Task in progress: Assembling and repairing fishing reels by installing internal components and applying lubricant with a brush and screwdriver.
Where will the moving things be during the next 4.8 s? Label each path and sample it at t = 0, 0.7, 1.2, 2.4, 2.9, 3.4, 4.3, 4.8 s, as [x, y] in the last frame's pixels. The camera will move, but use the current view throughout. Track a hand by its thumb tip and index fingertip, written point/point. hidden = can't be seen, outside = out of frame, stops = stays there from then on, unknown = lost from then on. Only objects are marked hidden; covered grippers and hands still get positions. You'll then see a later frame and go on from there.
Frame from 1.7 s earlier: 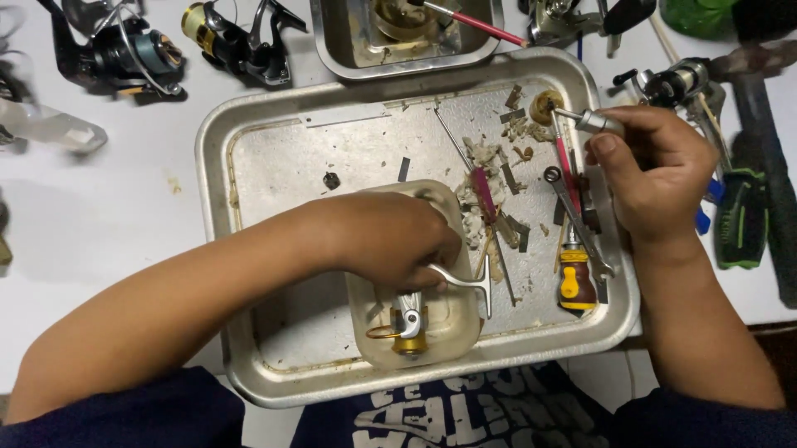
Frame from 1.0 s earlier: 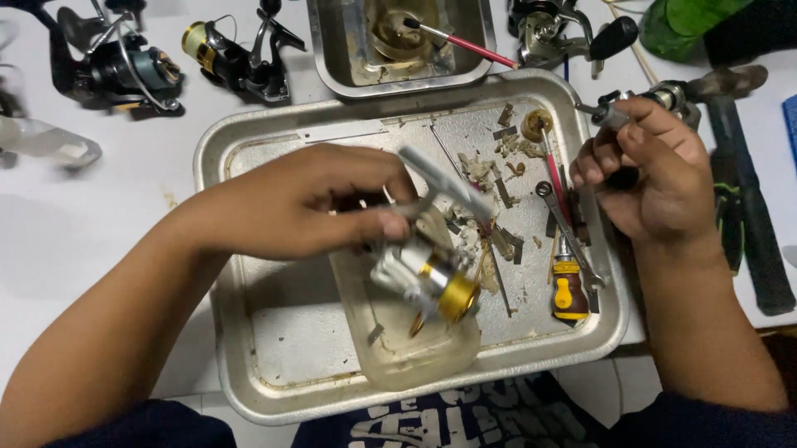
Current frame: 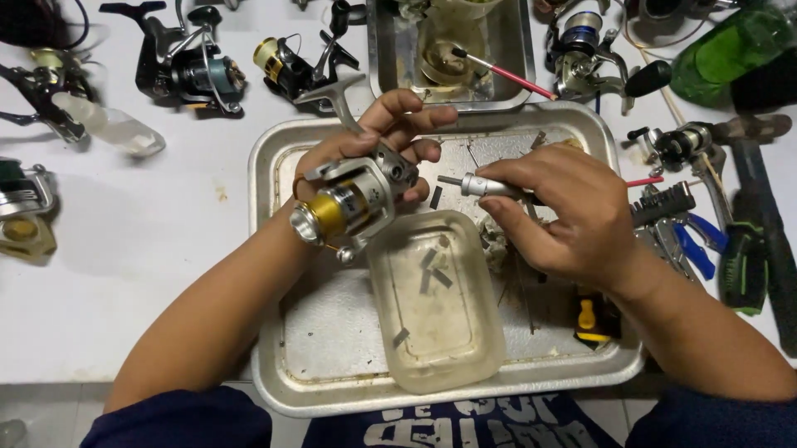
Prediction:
silver and gold spinning reel: [361, 197] [386, 219] [404, 227] [441, 153] [454, 68] [475, 112] [281, 90] [278, 88]
silver crank handle with black knob: [501, 189] [469, 201] [457, 208] hidden [452, 130] [376, 115] [215, 81] hidden
left hand: [376, 146]/[415, 108] [418, 170]/[452, 129] [447, 175]/[480, 140] [425, 93]/[463, 89] [406, 49]/[439, 21] [437, 210]/[449, 212] [270, 120]/[280, 80] [272, 121]/[273, 85]
right hand: [484, 203]/[485, 183] [455, 214]/[458, 191] [457, 214]/[461, 198] [441, 151]/[449, 101] [491, 119]/[533, 41] [529, 52]/[466, 48] [376, 131]/[372, 120] [359, 204]/[355, 202]

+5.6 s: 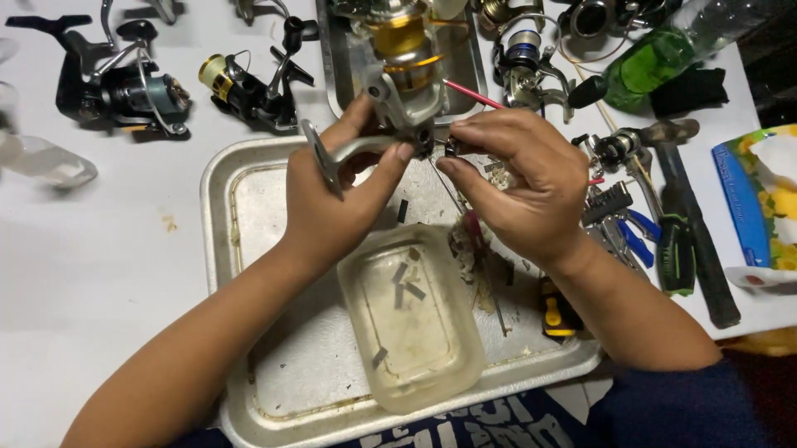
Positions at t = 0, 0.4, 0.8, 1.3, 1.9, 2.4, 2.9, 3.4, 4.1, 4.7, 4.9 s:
silver and gold spinning reel: [405, 87] [417, 106] [415, 112] [420, 119] [416, 115] [417, 122] [420, 125] stops
small dark screw cap: [450, 147] [413, 158] [402, 164] [404, 167] [407, 167] [419, 170] [416, 171] stops
left hand: [408, 152]/[387, 90] [411, 172]/[380, 97] [409, 179]/[379, 109] [415, 182]/[387, 117] [414, 186]/[381, 117] [414, 187]/[386, 118] [415, 185]/[388, 122] [418, 193]/[395, 127] [417, 192]/[396, 127] [411, 183]/[392, 122] [414, 185]/[392, 123]
right hand: [439, 162]/[459, 134] [422, 172]/[442, 153] [427, 170]/[439, 156] [426, 171]/[446, 167] [427, 170]/[442, 161] [421, 192]/[440, 161] [431, 177]/[445, 169] [438, 170]/[459, 197] [437, 178]/[448, 171] [430, 180]/[441, 153] [436, 170]/[448, 184]

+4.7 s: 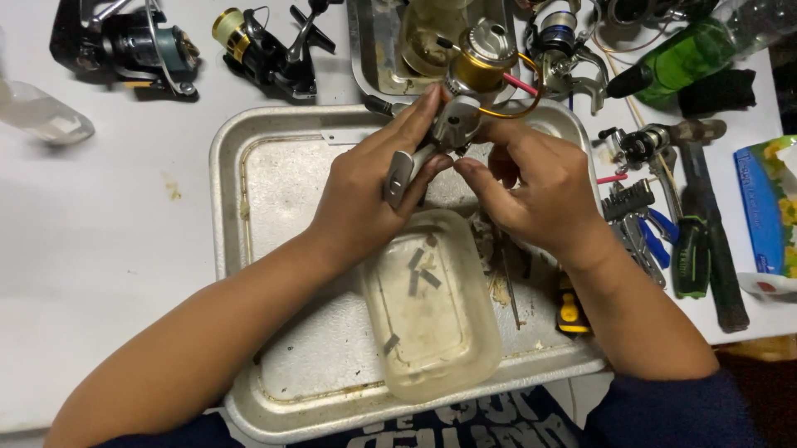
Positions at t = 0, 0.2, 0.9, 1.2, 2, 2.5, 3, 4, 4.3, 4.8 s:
silver and gold spinning reel: [467, 102] [467, 105] [462, 99] [456, 89] [496, 134] [468, 143] [482, 121] [424, 117] [421, 122] [419, 128]
silver crank handle with black knob: [391, 111] [390, 109] [391, 110] [390, 120] [418, 168] [426, 187] [424, 165] [380, 194] [377, 209] [373, 218]
small dark screw cap: [462, 149] [462, 153] [457, 145] [464, 139] hidden hidden hidden [457, 156] [453, 156] [449, 165]
left hand: [445, 166]/[433, 96] [447, 168]/[433, 97] [442, 161]/[433, 95] [441, 158]/[429, 91] [453, 153]/[448, 83] [471, 202]/[451, 73] [450, 177]/[444, 154] [428, 173]/[396, 55] [422, 169]/[394, 63] [417, 136]/[403, 67]
right hand: [463, 164]/[477, 135] [472, 153]/[480, 170] [465, 153]/[468, 140] [464, 154]/[502, 109] [509, 165]/[484, 100] [481, 173]/[457, 117] [497, 142]/[480, 132] [472, 153]/[471, 115] [457, 165]/[457, 147] [451, 165]/[462, 192]

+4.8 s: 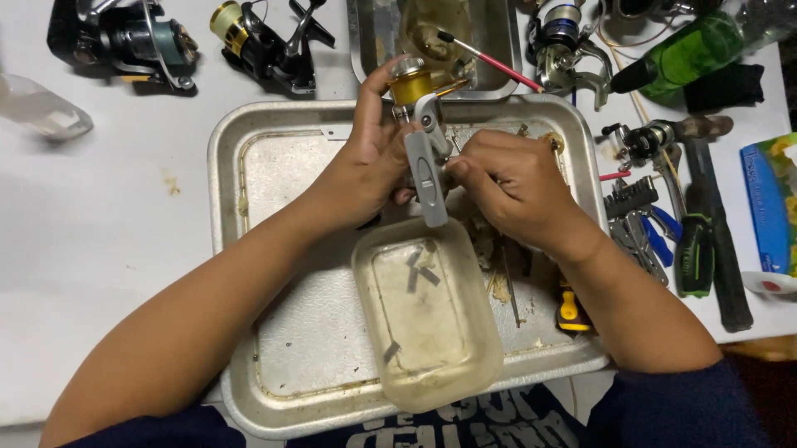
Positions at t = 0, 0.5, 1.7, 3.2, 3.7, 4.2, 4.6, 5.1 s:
silver and gold spinning reel: [421, 124] [421, 121] [424, 124] [428, 125] [426, 126] [481, 96] [592, 98] [637, 116]
silver crank handle with black knob: [374, 217] hidden hidden hidden hidden hidden [493, 160] [558, 186]
left hand: [418, 134]/[405, 62] [423, 133]/[406, 48] [429, 140]/[405, 48] [433, 140]/[413, 50] [437, 170]/[403, 45] [504, 132]/outside [490, 216]/[493, 126] [516, 242]/[529, 251]
right hand: [452, 163]/[464, 190] [461, 175]/[457, 154] [461, 172]/[458, 152] [462, 178]/[464, 179] [462, 171]/[459, 176] [560, 165]/[510, 171] [745, 96]/[686, 183] [784, 141]/[706, 205]

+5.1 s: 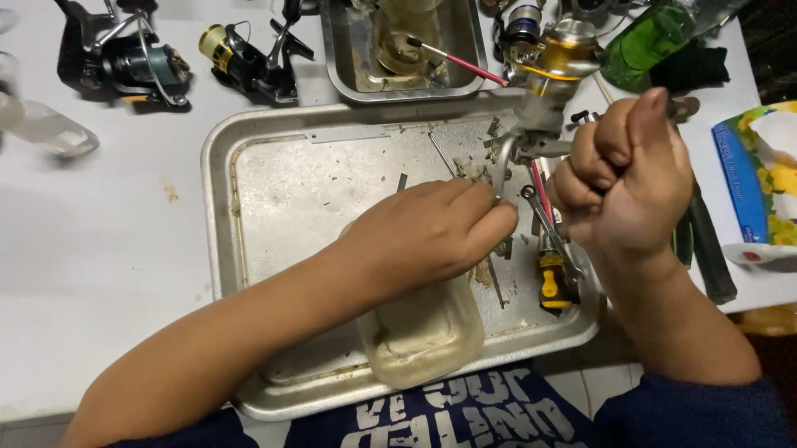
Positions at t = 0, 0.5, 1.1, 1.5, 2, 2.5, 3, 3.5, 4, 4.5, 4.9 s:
silver and gold spinning reel: [550, 90] [586, 92] [668, 72] [630, 72] [637, 77] [630, 89] [624, 85] [604, 97] [586, 104] [601, 116] [610, 115]
silver crank handle with black knob: [503, 162] [518, 165] [596, 136] [545, 127] [526, 146] [512, 138] [523, 149] [515, 148] [516, 147] [493, 143] [486, 161]
left hand: [473, 217]/[481, 222] [509, 234]/[483, 237] [424, 181]/[424, 177] [531, 134]/[564, 99] [479, 153]/[483, 137] [460, 121]/[464, 102] [471, 187]/[471, 165] [505, 203]/[484, 221] [496, 174]/[501, 151] [463, 117]/[459, 103] [449, 151]/[454, 133]
right hand: [664, 97]/[622, 163] [721, 129]/[658, 186] [717, 174]/[723, 217] [711, 157]/[688, 207] [708, 179]/[701, 212] [721, 243]/[689, 246] [709, 243]/[677, 239] [634, 218]/[648, 236] [654, 218]/[631, 237] [693, 217]/[647, 270] [714, 238]/[632, 272]

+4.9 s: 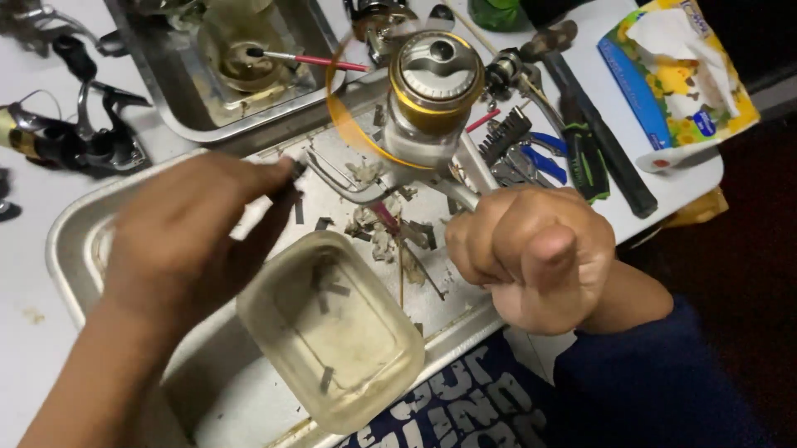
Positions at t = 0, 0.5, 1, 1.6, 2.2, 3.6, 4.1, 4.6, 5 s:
silver and gold spinning reel: [426, 115] [429, 95] [449, 91] [409, 142] [415, 126] [388, 140] [381, 146] [382, 150] [401, 122]
silver crank handle with black knob: [339, 187] [366, 192] [358, 205] [288, 209] [319, 197] [350, 265] [313, 247] [272, 190] [311, 185]
left hand: [292, 190]/[287, 170] [352, 276]/[348, 257] [347, 315]/[359, 263] [234, 227]/[212, 197] [273, 207]/[251, 184] [366, 247]/[355, 225] [344, 231]/[320, 223] [320, 203]/[317, 204] [337, 217]/[285, 178]
right hand: [559, 239]/[510, 275] [496, 212]/[458, 260] [545, 242]/[495, 273] [501, 275]/[479, 299] [507, 241]/[475, 279] [519, 227]/[494, 278] [487, 272]/[462, 302] [459, 339]/[447, 324] [507, 278]/[469, 301]

